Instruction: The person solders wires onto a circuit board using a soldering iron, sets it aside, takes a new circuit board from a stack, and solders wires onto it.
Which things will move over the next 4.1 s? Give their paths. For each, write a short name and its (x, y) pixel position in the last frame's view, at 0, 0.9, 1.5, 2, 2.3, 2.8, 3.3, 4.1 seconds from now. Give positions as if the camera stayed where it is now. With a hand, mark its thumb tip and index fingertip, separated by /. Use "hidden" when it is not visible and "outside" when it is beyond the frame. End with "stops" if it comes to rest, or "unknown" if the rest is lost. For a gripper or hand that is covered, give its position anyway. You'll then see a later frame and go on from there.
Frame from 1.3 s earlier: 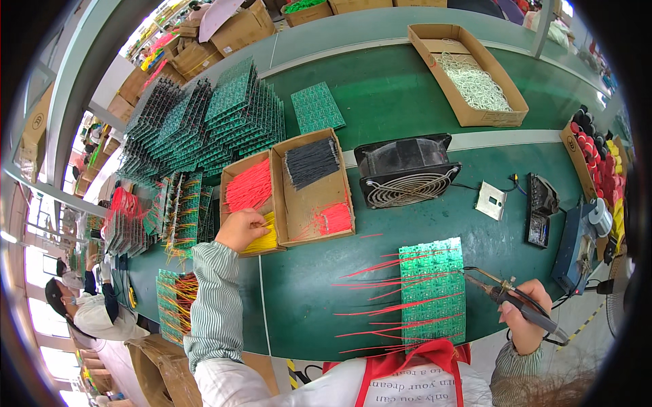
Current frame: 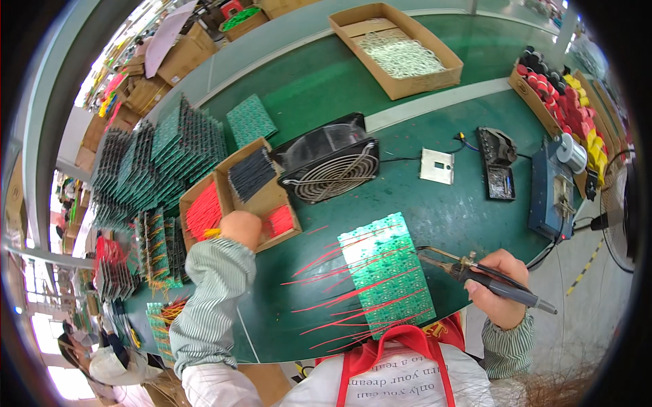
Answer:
grey soldering iron with solder feeder: (494, 284) (449, 267) (453, 265) (462, 260) (459, 257) (472, 259) (473, 260) (479, 255)
small bunch of yellow wires: (214, 233) (334, 243) (333, 243) (348, 240) (351, 238) (309, 208) (356, 235) (367, 232)
left hand: (246, 227)/(245, 229) (345, 248)/(338, 244) (344, 250)/(339, 244) (356, 244)/(349, 239) (360, 244)/(354, 238) (313, 216)/(307, 209) (361, 241)/(357, 236) (375, 239)/(368, 233)
right hand: (471, 283)/(480, 272) (415, 267)/(424, 255) (421, 265)/(428, 254) (432, 259)/(439, 248) (429, 258)/(436, 246) (443, 259)/(450, 247) (445, 259)/(452, 249) (451, 254)/(456, 244)

